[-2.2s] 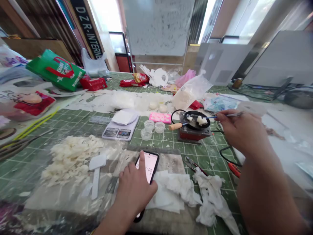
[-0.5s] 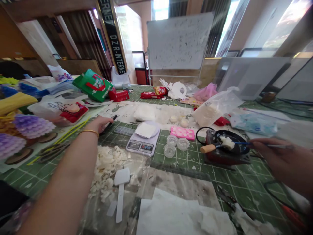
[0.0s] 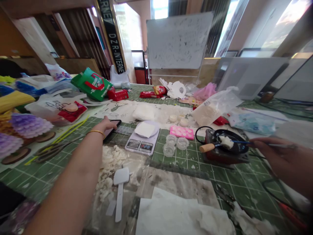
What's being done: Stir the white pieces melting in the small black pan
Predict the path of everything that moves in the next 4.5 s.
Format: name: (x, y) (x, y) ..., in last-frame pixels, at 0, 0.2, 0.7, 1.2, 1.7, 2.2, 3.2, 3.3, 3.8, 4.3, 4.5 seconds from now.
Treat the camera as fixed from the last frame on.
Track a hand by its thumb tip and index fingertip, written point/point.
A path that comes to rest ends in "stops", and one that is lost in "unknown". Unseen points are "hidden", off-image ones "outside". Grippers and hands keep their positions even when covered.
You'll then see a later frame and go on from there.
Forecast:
black smartphone: (112, 126) (113, 127) (119, 132) stops
thin blue metal stirring spoon: (254, 144) (255, 143) (267, 143) (261, 142) (259, 143) (259, 145) (256, 143) (257, 144) (264, 149) (269, 150) (274, 144)
left hand: (118, 127)/(107, 117) (119, 126)/(108, 119) (162, 103)/(155, 106) (221, 148)/(202, 154) (220, 148)/(204, 153) (215, 156)/(204, 156) (215, 156)/(205, 157) (215, 156)/(205, 157) (216, 156)/(206, 158) (222, 154)/(206, 158) (223, 155)/(206, 158)
right hand: (255, 145)/(254, 143) (257, 144)/(256, 141) (265, 141)/(258, 140) (260, 142)/(253, 141) (258, 142)/(249, 142) (261, 145)/(252, 146) (261, 143)/(251, 142) (259, 143)/(250, 142) (264, 147)/(255, 149) (273, 149)/(266, 153) (275, 144)/(266, 143)

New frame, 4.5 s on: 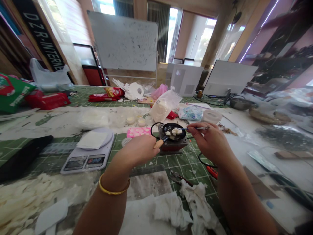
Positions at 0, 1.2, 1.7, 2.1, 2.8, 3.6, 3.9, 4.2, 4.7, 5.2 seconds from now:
right hand: (191, 128)/(188, 129) (188, 129)/(185, 132) (187, 130)/(186, 134) (190, 127)/(187, 130) (189, 127)/(187, 131) (186, 129)/(183, 131) (185, 130)/(180, 132) (183, 131)/(179, 133) (188, 130)/(184, 131) (188, 128)/(184, 129)

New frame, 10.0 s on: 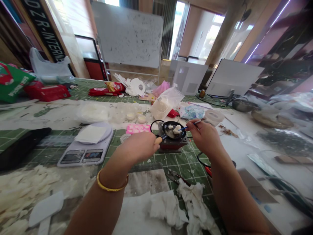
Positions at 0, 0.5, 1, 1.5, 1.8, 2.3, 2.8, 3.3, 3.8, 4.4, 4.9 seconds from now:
left hand: (161, 145)/(151, 150) (163, 146)/(150, 151) (149, 131)/(144, 140) (85, 107)/(83, 105) (92, 97)/(99, 88) (164, 144)/(155, 147) (158, 139)/(154, 144) (158, 139)/(155, 144) (159, 140)/(156, 145) (157, 141)/(156, 144) (160, 142)/(156, 145)

